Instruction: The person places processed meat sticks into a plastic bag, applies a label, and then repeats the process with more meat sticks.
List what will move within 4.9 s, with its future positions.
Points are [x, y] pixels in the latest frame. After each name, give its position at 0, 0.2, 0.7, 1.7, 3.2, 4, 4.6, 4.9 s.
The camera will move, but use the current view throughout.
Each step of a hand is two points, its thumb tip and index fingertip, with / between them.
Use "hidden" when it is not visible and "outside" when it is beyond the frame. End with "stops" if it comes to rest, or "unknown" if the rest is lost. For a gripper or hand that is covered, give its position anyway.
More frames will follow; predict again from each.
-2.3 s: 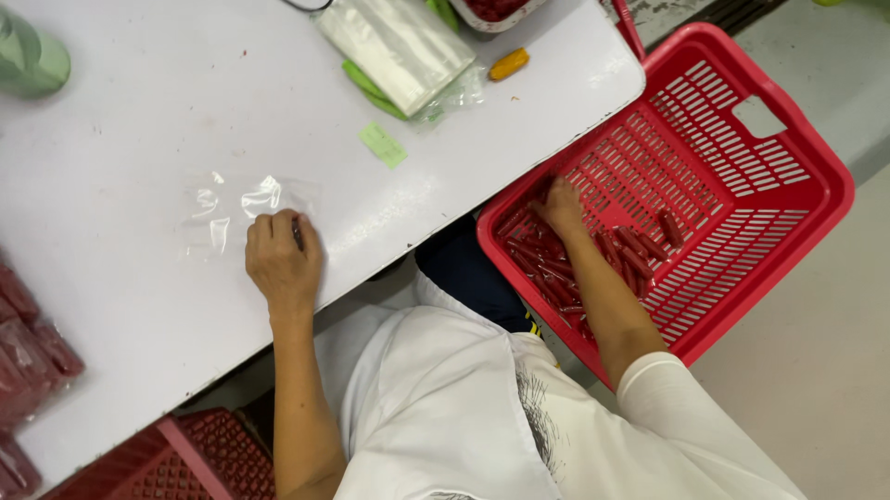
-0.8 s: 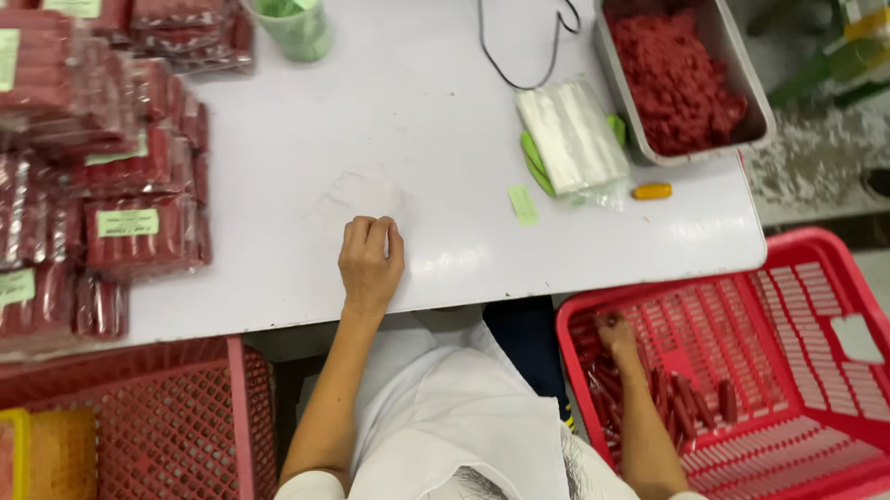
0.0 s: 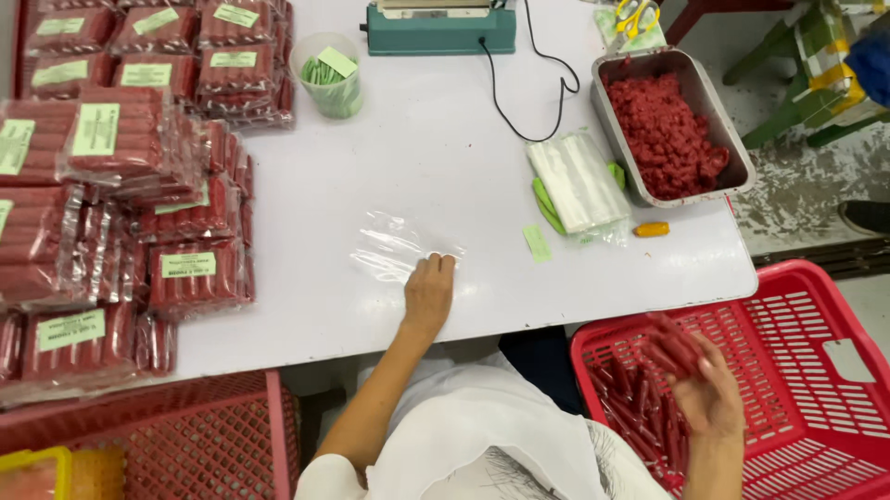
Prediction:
clear plastic bag: [403, 250] [406, 247] [406, 255] [382, 247] [462, 272] [450, 265] [461, 267] [474, 269]
bunch of red meat sticks: [674, 347] [592, 218] [486, 204] [440, 246] [457, 270] [439, 260] [448, 262] [460, 265]
single red meat stick: hidden hidden hidden hidden hidden hidden [666, 343] [531, 294]
left hand: [435, 268]/[444, 268] [446, 260]/[445, 263] [452, 262]/[456, 263] [435, 260]/[436, 252] [446, 268]/[440, 256] [432, 257]/[425, 247] [419, 259]/[418, 252] [431, 256]/[425, 254]
right hand: [701, 361]/[693, 333] [624, 208]/[603, 196] [503, 212]/[508, 184] [446, 265]/[455, 242] [478, 286]/[464, 271] [633, 370]/[646, 371] [668, 344]/[677, 326] [525, 299]/[527, 263]

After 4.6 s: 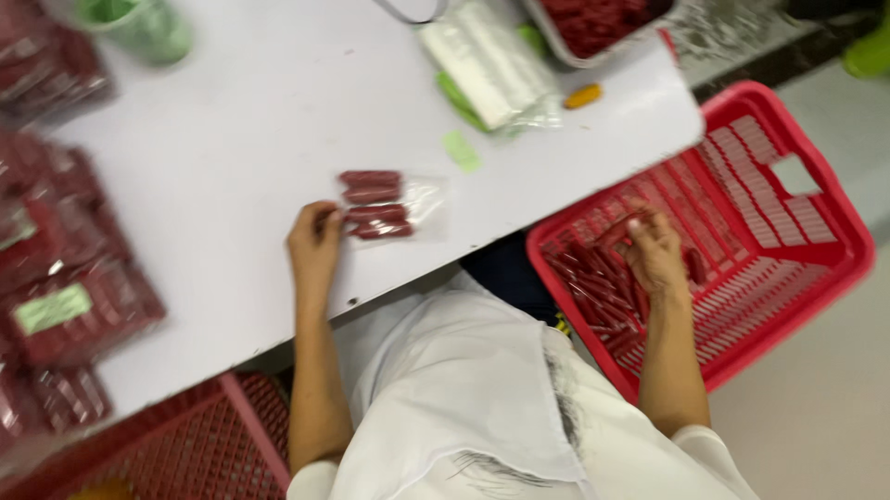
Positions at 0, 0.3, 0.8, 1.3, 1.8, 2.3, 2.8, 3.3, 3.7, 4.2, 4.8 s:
clear plastic bag: [392, 206] [405, 205] [386, 201] [382, 194] [371, 201] [347, 201] [345, 221] [336, 216] [341, 217] [338, 224] [336, 223]
bunch of red meat sticks: [375, 204] [389, 205] [377, 199] [372, 195] [369, 194] [340, 196] [339, 216] [332, 212] [334, 212] [331, 219] [325, 218]
single red meat stick: [622, 229] [470, 219] [427, 206] [391, 194] [371, 200] [341, 197] [339, 216] [332, 212] [334, 212] [331, 219] [325, 218]
light green paper label: [462, 151] [462, 151] [462, 151] [462, 151] [462, 151] [462, 151] [462, 151] [462, 151] [470, 147] [434, 197] [413, 262]
left hand: [338, 212]/[335, 204] [351, 205]/[344, 204] [371, 200]/[345, 184] [359, 196]/[340, 184] [357, 191]/[335, 177] [387, 232]/[387, 230] [367, 273]/[365, 263] [373, 246]/[368, 228] [419, 228]/[410, 208] [419, 190]/[413, 151] [390, 247]/[388, 246]
right hand: [624, 228]/[631, 207] [465, 225]/[458, 185] [441, 218]/[423, 190] [421, 202]/[412, 193] [411, 230]/[406, 216] [378, 204]/[361, 192] [365, 235]/[355, 211] [383, 221]/[363, 201] [476, 173]/[476, 159] [445, 187]/[436, 188] [412, 252]/[418, 258]

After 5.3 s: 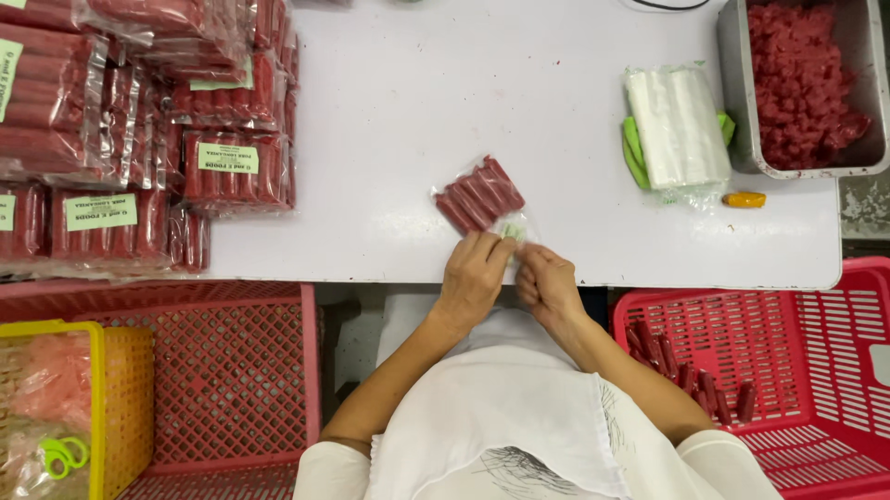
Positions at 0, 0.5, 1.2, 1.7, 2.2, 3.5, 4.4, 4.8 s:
clear plastic bag: [485, 204] [486, 209] [511, 226] [512, 226] [543, 237] [436, 194] hidden hidden
bunch of red meat sticks: [478, 196] [480, 201] [505, 219] [504, 221] [533, 249] [437, 194] hidden hidden
light green paper label: [512, 233] [525, 264] [523, 235] [519, 224] [543, 245] [425, 199] hidden hidden
left hand: [510, 248]/[510, 242] [517, 247]/[518, 248] [504, 257]/[502, 217] [519, 250]/[514, 222] [554, 181]/[553, 182] [396, 201]/[385, 169] [466, 178]/[463, 177] [694, 178]/[696, 177]
right hand: [516, 248]/[519, 255] [528, 266]/[530, 271] [531, 247]/[537, 252] [557, 235]/[540, 236] [570, 240]/[584, 234] [449, 214]/[461, 151] [690, 227]/[688, 214] [724, 250]/[722, 232]

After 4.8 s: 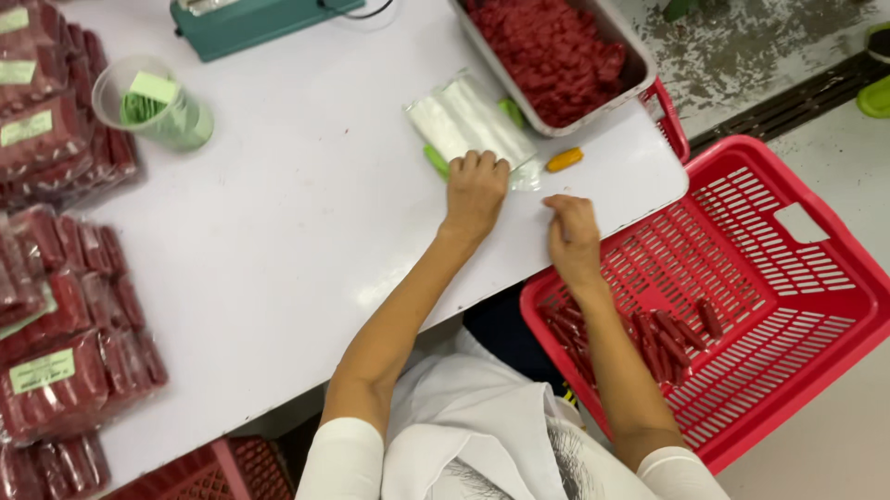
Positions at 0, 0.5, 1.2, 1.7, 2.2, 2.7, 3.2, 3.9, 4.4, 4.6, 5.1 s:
clear plastic bag: hidden hidden [551, 235] [402, 221] [382, 246] [344, 249] [319, 251] [320, 255] [317, 257] [319, 258] [288, 254]
bunch of red meat sticks: hidden hidden hidden hidden hidden hidden [599, 295] [565, 308] [574, 302] [565, 300] [546, 273]
left hand: [500, 168]/[500, 166] [496, 169]/[497, 169] [569, 274]/[556, 267] [406, 248]/[416, 248] [386, 261]/[394, 257] [376, 268]/[380, 268] [364, 266]/[364, 264] [364, 267]/[362, 267] [363, 269]/[361, 270] [363, 268]/[361, 269] [335, 255]/[335, 248]
right hand: [560, 214]/[544, 202] [513, 166]/[507, 166] [558, 277]/[558, 271] [613, 324]/[609, 292] [576, 311]/[578, 281] [569, 323]/[564, 292] [594, 296]/[600, 280] [558, 319]/[568, 298] [566, 313]/[569, 289] [548, 315]/[560, 284] [543, 288]/[544, 255]

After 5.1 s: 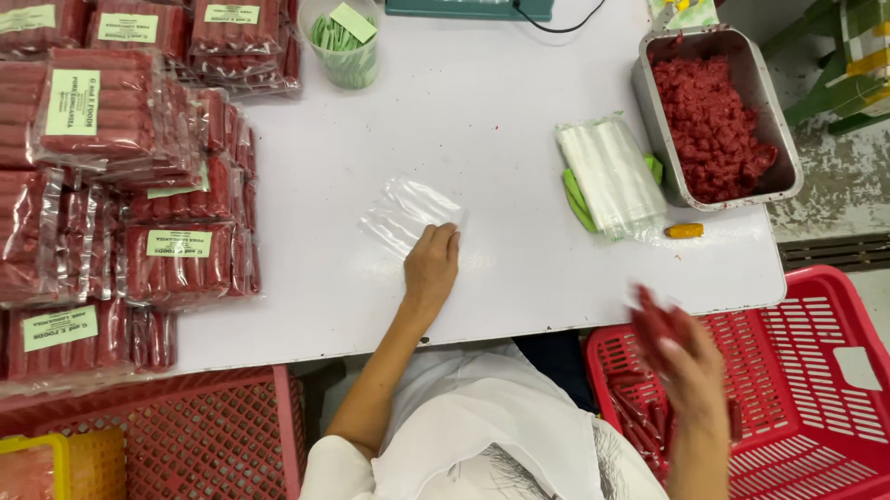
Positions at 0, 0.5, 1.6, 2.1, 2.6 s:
clear plastic bag: [412, 218] [418, 221] [429, 227] [474, 240] [484, 249]
bunch of red meat sticks: [658, 329] [507, 242] [453, 225] [465, 237] [474, 245]
left hand: [455, 236]/[454, 230] [462, 243]/[462, 238] [472, 240]/[477, 233] [525, 264]/[529, 257] [451, 254]/[445, 244]
right hand: [653, 342]/[657, 311] [516, 257]/[513, 231] [467, 257]/[466, 234] [490, 280]/[484, 260] [498, 258]/[486, 233]

